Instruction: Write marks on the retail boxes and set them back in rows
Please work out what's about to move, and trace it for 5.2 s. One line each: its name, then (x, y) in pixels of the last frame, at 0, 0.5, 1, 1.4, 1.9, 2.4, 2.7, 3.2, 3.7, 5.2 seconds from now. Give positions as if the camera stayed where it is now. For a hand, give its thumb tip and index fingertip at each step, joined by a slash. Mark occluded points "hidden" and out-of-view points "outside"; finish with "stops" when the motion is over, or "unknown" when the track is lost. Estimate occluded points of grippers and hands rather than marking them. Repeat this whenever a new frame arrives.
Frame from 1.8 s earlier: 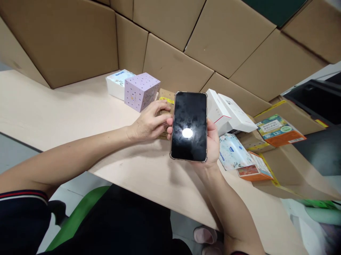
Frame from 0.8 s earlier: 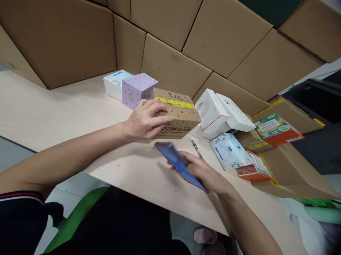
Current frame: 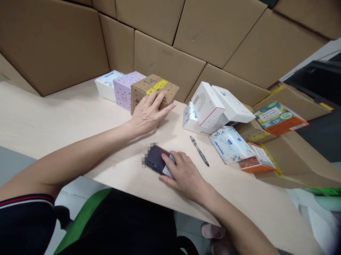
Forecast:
white power bank box: (207, 106) (206, 105) (208, 96) (171, 126) (170, 126) (164, 130) (164, 130) (165, 129) (170, 134) (174, 138)
black and clear pen: (199, 151) (199, 151) (199, 151) hidden hidden hidden hidden hidden (200, 150) (190, 129)
left hand: (162, 115)/(173, 105) (156, 116)/(166, 108) (154, 123)/(161, 120) (144, 99)/(153, 108) (148, 102)/(151, 114) (149, 119)/(150, 114) (147, 123)/(150, 108) (149, 124)/(154, 112) (152, 129)/(156, 119) (166, 140)/(170, 137)
right hand: (159, 178)/(162, 156) (204, 121)/(221, 114) (211, 122)/(217, 121) (189, 141)/(191, 133) (185, 143)/(186, 134) (189, 137)/(185, 133) (183, 141)/(188, 130) (187, 139)/(191, 130) (203, 153)/(207, 156) (178, 127)/(181, 129)

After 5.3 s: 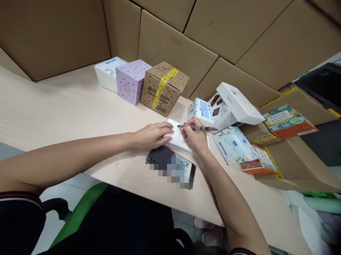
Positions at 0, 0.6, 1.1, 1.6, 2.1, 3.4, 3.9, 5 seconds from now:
smartphone in clear case: (171, 166) (171, 166) (171, 166) (169, 165) (190, 141) (180, 139) (181, 139) (185, 144)
white power bank box: (180, 137) (181, 129) (182, 131) (181, 131) (195, 131) stops
black and clear pen: (198, 128) (219, 149) (208, 152) (210, 156) stops
left hand: (170, 139)/(174, 135) (163, 134)/(167, 125) (161, 133)/(167, 124) (161, 133)/(168, 125) (161, 137)/(170, 128) (163, 138)/(167, 131) (163, 138)/(166, 132) (163, 135)/(170, 124)
right hand: (183, 124)/(186, 127) (215, 142)/(210, 136) (207, 147)/(204, 139) (167, 178)/(168, 153) (200, 129)/(177, 129) (188, 131)/(169, 131) (189, 130)/(172, 130) (192, 135)/(173, 137)

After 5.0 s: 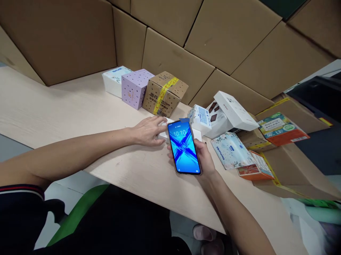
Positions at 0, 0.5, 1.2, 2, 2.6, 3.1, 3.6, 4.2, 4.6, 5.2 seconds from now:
smartphone in clear case: (184, 147) (162, 175) (162, 175) (165, 176) stops
white power bank box: (194, 135) (181, 138) (132, 60) (138, 72) stops
blue floral tissue pack: (199, 118) (199, 118) (199, 118) (198, 118) (183, 139) (183, 131) (185, 131) (183, 136) (180, 137) (180, 137)
left hand: (163, 139)/(170, 128) (163, 147)/(169, 127) (138, 79)/(120, 58) (160, 118)/(155, 115) (172, 125)/(159, 137) (164, 129)/(169, 120) (170, 124)/(169, 122) (162, 129)/(171, 121) (166, 130)/(167, 125) (170, 133)/(172, 122)
right hand: (190, 139)/(173, 140) (161, 190)/(158, 164) (160, 187)/(159, 163) (192, 122)/(201, 121) (201, 140)/(196, 140) (193, 141)/(199, 127) unknown

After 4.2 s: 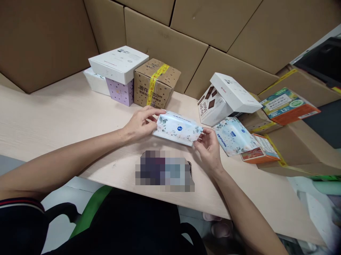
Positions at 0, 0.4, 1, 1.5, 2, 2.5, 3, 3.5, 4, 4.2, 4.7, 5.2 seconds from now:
black and clear pen: hidden hidden (203, 143) (216, 134) (257, 114) (210, 122) (206, 122) (205, 122) (206, 122) (206, 122) (213, 121) (204, 143)
blue floral tissue pack: (178, 129) (176, 130) (175, 130) (183, 139) (180, 131) (177, 130) (176, 131) (176, 131) (176, 131) (176, 131) (177, 131) (175, 125)
left hand: (156, 124)/(165, 114) (159, 124)/(161, 119) (165, 127)/(166, 115) (166, 142)/(167, 123) (166, 140)/(171, 127) (166, 139)/(175, 131) (166, 138)/(174, 131) unknown
right hand: (193, 143)/(199, 131) (195, 142)/(196, 136) (203, 142)/(207, 148) (215, 131)/(217, 122) (275, 122)/(237, 113) (196, 113)/(189, 114) (186, 118)/(186, 124) (185, 119)/(185, 124) (186, 118)/(186, 124) (185, 118)/(186, 124) (193, 112)/(192, 117) (208, 140)/(202, 132)

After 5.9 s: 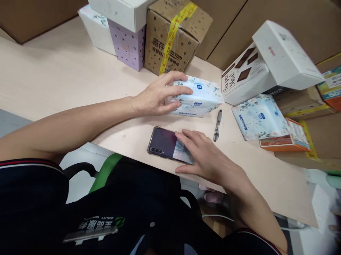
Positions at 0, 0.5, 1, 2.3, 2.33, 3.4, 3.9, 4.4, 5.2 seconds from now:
smartphone in clear case: (173, 147) (176, 147) (218, 121) (221, 118) (221, 117) (250, 147) (245, 158) (270, 164) (270, 164)
white power bank box: (287, 55) (287, 55) (287, 55) (287, 55) (287, 55) (287, 55) (287, 55) (287, 55) (309, 21)
blue floral tissue pack: (196, 96) (198, 94) (195, 84) (192, 91) (192, 91) (201, 91) (200, 87) (207, 78) (211, 56)
left hand: (184, 106)/(185, 94) (183, 109)/(188, 95) (179, 104)/(189, 94) (180, 109)/(190, 100) (180, 109)/(190, 100) (179, 108)/(191, 100) (180, 106)/(189, 95) (180, 107)/(193, 75) (179, 84)/(179, 90)
right hand: (176, 169)/(174, 135) (179, 162)/(175, 131) (234, 108)/(198, 109) (234, 106)/(206, 103) (234, 106)/(206, 103) (246, 147)/(248, 134) (235, 159)/(244, 149) (185, 109)/(187, 87) (289, 81)/(328, 47)

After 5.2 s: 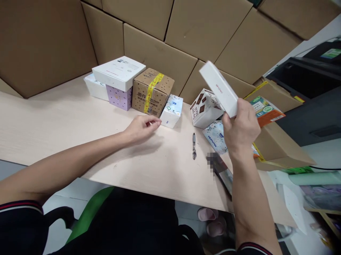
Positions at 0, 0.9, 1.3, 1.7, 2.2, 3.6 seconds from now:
white power bank box: (220, 89) (171, 128) (171, 136) (165, 136) (165, 137) (182, 148)
left hand: (159, 121)/(160, 124) (155, 130)/(157, 119) (143, 126)/(160, 114) (149, 128)/(147, 123) (152, 128)/(151, 127) (156, 153)/(168, 151)
right hand: (224, 115)/(232, 100) (189, 142)/(200, 127) (190, 146)/(194, 137) (185, 150)/(185, 143) (192, 150)/(185, 143) unknown

